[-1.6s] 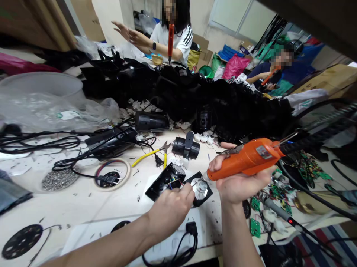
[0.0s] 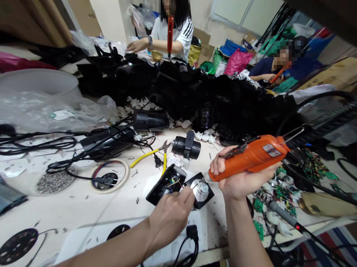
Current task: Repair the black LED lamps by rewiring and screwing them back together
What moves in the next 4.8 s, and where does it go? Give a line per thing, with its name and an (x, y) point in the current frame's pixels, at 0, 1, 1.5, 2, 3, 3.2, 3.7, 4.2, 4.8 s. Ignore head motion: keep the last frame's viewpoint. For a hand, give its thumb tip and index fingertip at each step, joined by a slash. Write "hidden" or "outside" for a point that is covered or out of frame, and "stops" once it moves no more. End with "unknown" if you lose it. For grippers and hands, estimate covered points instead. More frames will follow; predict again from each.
orange electric screwdriver: (249, 157) (254, 164) (256, 169) hidden hidden (259, 150) (264, 162) (270, 159) (270, 159)
left hand: (182, 203)/(189, 203) (180, 202)/(190, 200) (187, 206)/(191, 206) (185, 206)/(192, 207) (182, 198)/(190, 197) (186, 197)/(192, 196) stops
right hand: (294, 166)/(225, 156) (299, 175)/(229, 156) (281, 179)/(232, 158) unknown

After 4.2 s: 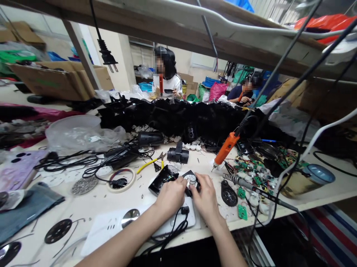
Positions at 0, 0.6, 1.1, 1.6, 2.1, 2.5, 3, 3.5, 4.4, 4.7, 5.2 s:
round silver and white LED module: (190, 180) (189, 179) (190, 182) (190, 182) (190, 181) (189, 181) (190, 183) (190, 182) (180, 175) (176, 172) (177, 172)
square black cover plate: (191, 184) (190, 184) (190, 185) (189, 186) (188, 185) (188, 186) (192, 190) (192, 190) (190, 182) (185, 181) (184, 181)
open black lamp housing with cord: (162, 180) (162, 180) (162, 180) (162, 180) (162, 180) (174, 182) hidden hidden (165, 188) stops
left hand: (180, 188)/(184, 188) (180, 188)/(185, 188) (180, 189)/(185, 189) (151, 173)/(154, 174) (146, 172)/(148, 173) (180, 185)/(187, 172) (187, 191)/(193, 170) (188, 190)/(192, 175) (181, 187)/(187, 168) (171, 167)/(182, 167) (175, 165)/(177, 171)
right hand: (194, 185)/(193, 174) (193, 180)/(191, 178) (195, 183)/(191, 177) (191, 182)/(191, 181) (191, 182)/(190, 179) (192, 183)/(189, 178) (192, 184)/(188, 179) (193, 183)/(189, 178) (190, 179)/(184, 170) (181, 177)/(177, 167) (180, 177)/(175, 166)

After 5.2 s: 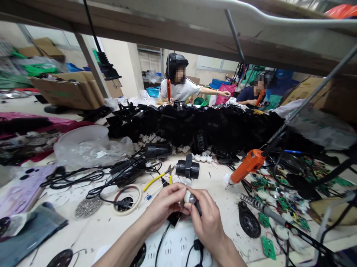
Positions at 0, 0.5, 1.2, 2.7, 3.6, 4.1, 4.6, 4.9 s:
round silver and white LED module: (189, 197) (183, 188) (180, 189) stops
left hand: (188, 190)/(189, 194) (180, 176)/(189, 183) (179, 176)/(184, 182) (182, 176)/(183, 183) (178, 194)/(183, 180) (177, 196)/(183, 179) (175, 195)/(182, 177) (175, 194)/(184, 178)
right hand: (193, 203)/(187, 189) (197, 191)/(190, 184) (184, 192)/(180, 179) (181, 191)/(176, 183) (185, 190)/(179, 186) (185, 191)/(181, 186) (188, 193)/(181, 184) (184, 194)/(181, 186)

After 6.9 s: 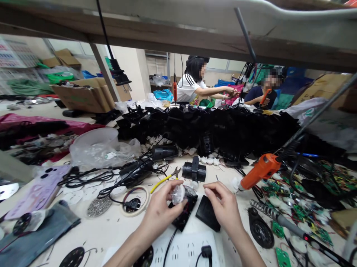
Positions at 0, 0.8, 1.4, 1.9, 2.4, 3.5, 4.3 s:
yellow-handled cutting pliers: (169, 177) (163, 181) (221, 255) outside (203, 223) (207, 223) (209, 216)
round silver and white LED module: (178, 194) (169, 217) (171, 204) (179, 203) (180, 205) (184, 205) (185, 203)
left hand: (183, 200)/(182, 185) (175, 222)/(169, 207) (178, 209)/(172, 194) (182, 203)/(183, 188) (184, 207)/(188, 194) (188, 208)/(191, 198) (189, 205)/(190, 194)
right hand: (207, 190)/(203, 192) (167, 166)/(172, 162) (222, 222)/(214, 209) (218, 266)/(207, 240) (204, 230)/(203, 205) (206, 232)/(204, 208) (214, 224)/(208, 203)

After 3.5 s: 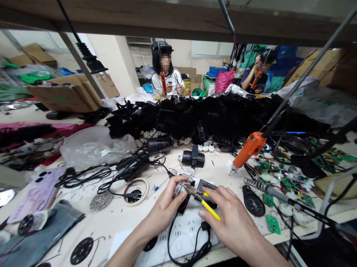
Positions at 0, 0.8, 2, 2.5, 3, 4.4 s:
yellow-handled cutting pliers: (202, 200) (204, 195) (205, 195) (205, 192) (209, 188) (206, 205)
round silver and white LED module: (181, 188) (182, 187) (183, 189) (182, 186) (180, 181) (182, 182)
right hand: (203, 209)/(200, 189) (210, 202)/(204, 184) (206, 208)/(201, 196) (210, 200)/(202, 183) (212, 197)/(206, 180) (200, 205)/(190, 211)

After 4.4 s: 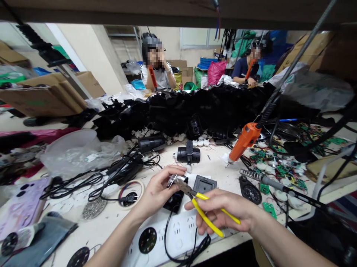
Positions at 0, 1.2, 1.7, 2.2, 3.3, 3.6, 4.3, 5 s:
yellow-handled cutting pliers: (201, 204) (197, 190) (198, 185) (199, 187) (201, 186) stops
left hand: (182, 184)/(183, 176) (181, 182)/(185, 171) (182, 184)/(181, 171) (184, 186)/(185, 173) (186, 185)/(185, 175) (187, 187)/(187, 176) stops
right hand: (195, 203)/(187, 210) (191, 202)/(194, 207) (198, 193)/(196, 177) (198, 197)/(197, 185) (202, 195)/(198, 178) (202, 197)/(199, 184) stops

